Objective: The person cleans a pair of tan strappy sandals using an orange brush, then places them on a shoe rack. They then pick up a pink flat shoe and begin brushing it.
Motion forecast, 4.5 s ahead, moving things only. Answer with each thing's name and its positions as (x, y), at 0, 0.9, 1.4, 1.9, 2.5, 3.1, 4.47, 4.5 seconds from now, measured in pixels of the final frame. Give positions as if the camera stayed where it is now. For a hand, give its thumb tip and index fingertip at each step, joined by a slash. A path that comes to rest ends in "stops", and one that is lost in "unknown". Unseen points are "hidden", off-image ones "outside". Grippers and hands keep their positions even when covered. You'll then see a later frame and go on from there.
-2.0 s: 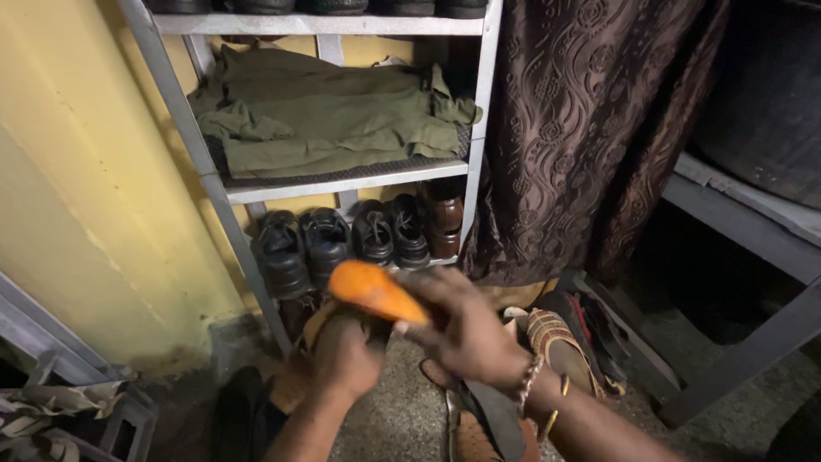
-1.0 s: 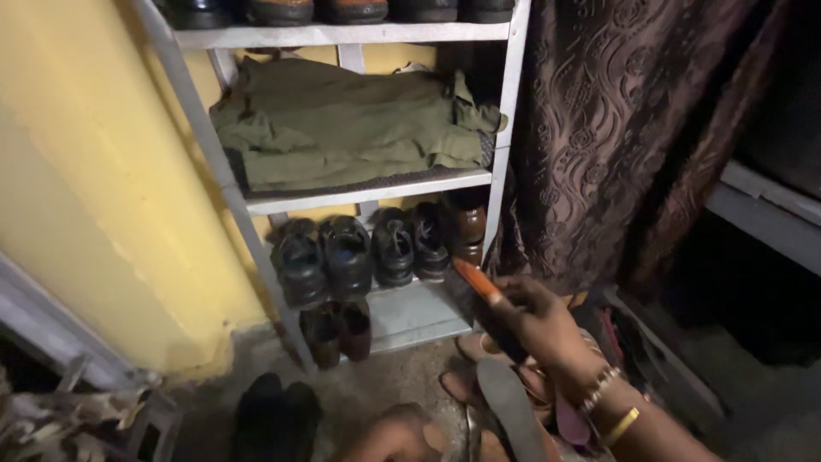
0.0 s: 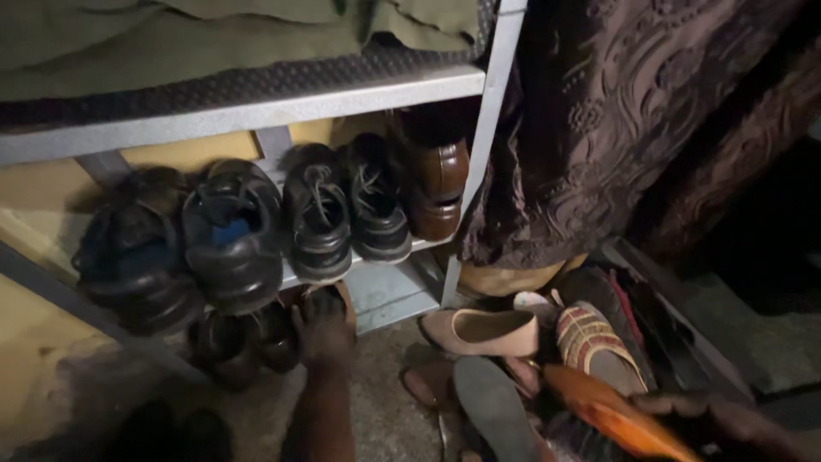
orange shoe brush: (618, 418) (519, 330) (489, 322) (484, 309) (514, 293) (451, 312) (471, 298) (447, 315)
tan strappy sandal: (327, 303) (374, 328) stops
tan strappy sandal: hidden hidden (418, 333) (436, 331) (427, 320) (413, 351) (419, 375) (415, 384)
left hand: (352, 323)/(338, 295) (445, 411)/(430, 361) (433, 338)/(400, 329) (423, 322)/(430, 306) (432, 323)/(432, 307) (432, 369)/(440, 348) (433, 415)/(409, 357) (433, 415)/(410, 357)
right hand: (651, 419)/(635, 386) (539, 330)/(530, 331) (477, 329)/(473, 333) (450, 357)/(492, 297) (475, 332)/(527, 284) (473, 339)/(473, 284) (482, 347)/(469, 295) (476, 355)/(460, 303)

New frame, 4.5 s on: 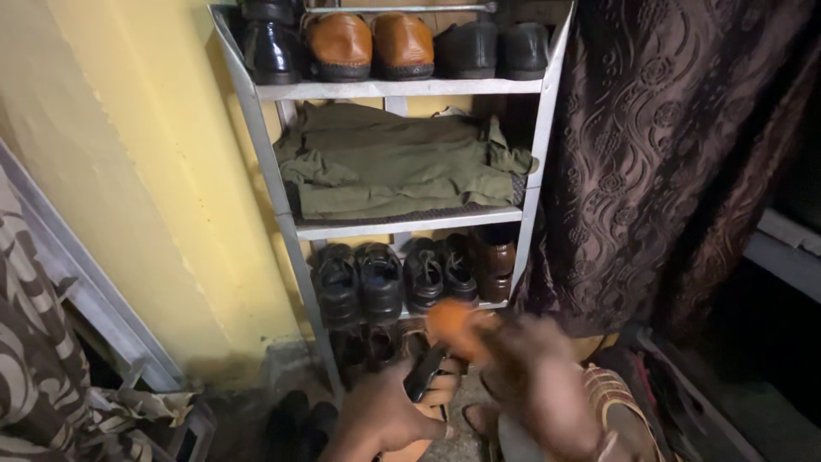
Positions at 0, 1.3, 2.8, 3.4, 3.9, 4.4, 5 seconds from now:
orange shoe brush: (462, 332) (519, 297) (456, 349) (427, 387) (447, 357) (452, 374) (470, 326)
tan strappy sandal: (430, 400) (437, 379) (385, 337) (341, 333) (339, 333) (338, 340) (358, 338)
left hand: (447, 432)/(425, 374) (447, 425)/(439, 369) (385, 339)/(416, 325) (309, 311)/(358, 293) (300, 315)/(335, 297) (335, 310)/(356, 300) (380, 312)/(387, 310)
right hand: (489, 373)/(474, 321) (541, 314)/(534, 292) (465, 375)/(461, 343) (447, 406)/(440, 367) (454, 376)/(456, 349) (463, 367)/(478, 355) (458, 363)/(476, 326)

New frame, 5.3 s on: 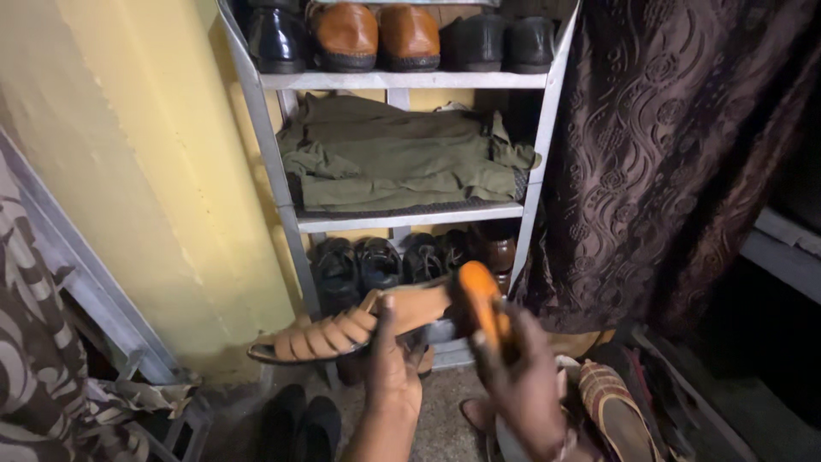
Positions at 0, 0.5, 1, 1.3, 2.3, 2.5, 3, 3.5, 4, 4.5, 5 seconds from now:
orange shoe brush: (480, 304) (460, 308) (441, 345) (436, 364) (485, 295) (459, 321) (483, 312) (448, 362) (450, 383) (461, 353) (487, 315)
tan strappy sandal: (359, 326) (377, 332) (360, 312) (395, 305) (432, 370) (430, 381) (435, 399) (426, 409) (446, 355) (438, 386) (434, 390)
left hand: (383, 305)/(392, 302) (337, 308)/(373, 293) (326, 295)/(368, 291) (373, 290)/(383, 289) (410, 326)/(437, 342) (426, 337)/(441, 353) (451, 405)/(443, 389) (449, 401)/(437, 361) (440, 423)/(428, 351) (441, 409)/(384, 315) (435, 394)/(433, 354)
right hand: (470, 342)/(492, 303) (473, 354)/(476, 290) (467, 381)/(458, 312) (463, 391)/(450, 328) (487, 339)/(498, 286) (481, 352)/(479, 292) (506, 362)/(497, 308) (493, 382)/(481, 325) (479, 399)/(471, 343) (478, 398)/(462, 330) (496, 355)/(498, 303)

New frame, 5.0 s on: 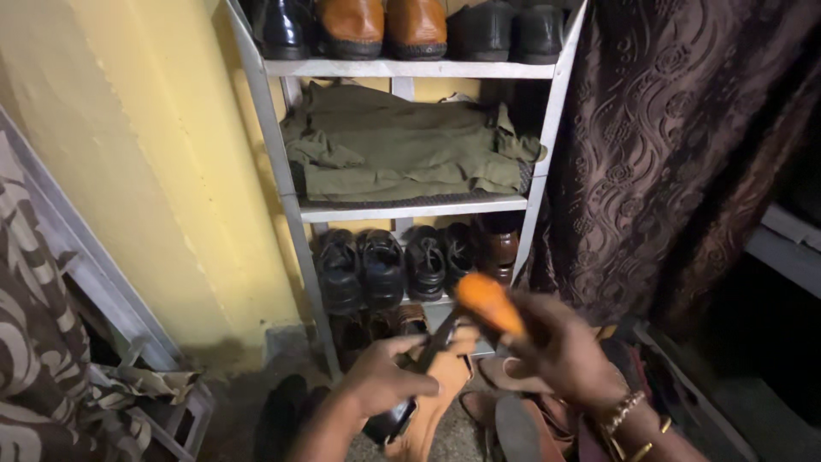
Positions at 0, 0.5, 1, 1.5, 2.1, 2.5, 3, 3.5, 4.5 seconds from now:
orange shoe brush: (491, 309) (482, 310) (506, 299) (477, 327) (507, 287) (508, 286) (472, 331) (522, 284) (439, 369)
tan strappy sandal: (436, 382) (433, 364) (431, 354) (429, 358) (430, 341) (427, 343) (420, 362) (438, 364) (437, 348)
left hand: (437, 387)/(436, 347) (410, 336)/(439, 358) (398, 338)/(430, 354) (393, 344)/(428, 354) (390, 324)/(426, 332) (389, 333)/(421, 334) (381, 343)/(419, 344) (408, 341)/(441, 358) (427, 357)/(437, 348)
right hand: (500, 350)/(503, 298) (498, 335)/(501, 279) (514, 341)/(514, 287) (498, 349)/(493, 293) (507, 331)/(517, 282) (506, 336)/(513, 284) (501, 349)/(503, 291) (520, 322)/(528, 271) (480, 389)/(459, 331)

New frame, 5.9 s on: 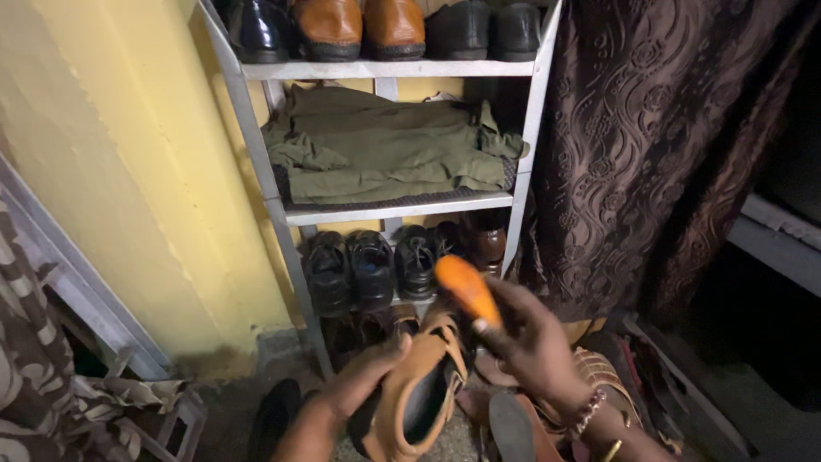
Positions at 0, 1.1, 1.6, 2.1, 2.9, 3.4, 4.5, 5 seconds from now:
orange shoe brush: (467, 293) (495, 317) (461, 292) (481, 290) (416, 387) (420, 367) (479, 308) (490, 313)
tan strappy sandal: (423, 372) (425, 328) (430, 370) (422, 364) (406, 338) (394, 328) (421, 330) (428, 296)
left hand: (403, 338)/(444, 367) (380, 304)/(406, 297) (415, 315)/(415, 319) (402, 317)/(409, 330) (375, 309)/(400, 326) (358, 305)/(373, 305) (402, 305)/(374, 301) (425, 314)/(424, 304)
right hand: (477, 319)/(487, 272) (452, 359)/(456, 323) (479, 322)/(486, 276) (488, 331)/(486, 291) (469, 386)/(451, 342) (457, 379)/(432, 337) (462, 348)/(495, 296) (458, 351)/(511, 305)

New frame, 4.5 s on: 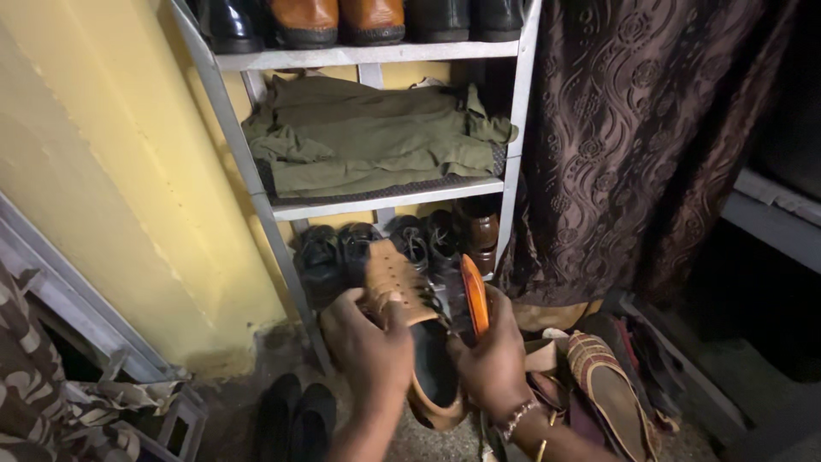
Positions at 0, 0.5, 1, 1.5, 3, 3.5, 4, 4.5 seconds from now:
orange shoe brush: (471, 299) (483, 303) (498, 294) (429, 325) (442, 303) (469, 282) (413, 359) (434, 315)
tan strappy sandal: (413, 323) (420, 288) (423, 281) (438, 281) (434, 320) (423, 308) (406, 301) (397, 294)
left hand: (392, 299)/(364, 296) (417, 307)/(416, 297) (341, 281)/(419, 280) (331, 282)/(425, 282) (340, 289)/(419, 299) (344, 286)/(408, 294) (318, 289)/(393, 293) (308, 292)/(389, 275)
right hand: (455, 339)/(486, 286) (452, 342)/(503, 294) (498, 296)/(507, 284) (457, 335)/(450, 290) (457, 328)/(459, 279) (470, 331)/(476, 278) (452, 376)/(427, 321) (460, 362)/(444, 309)

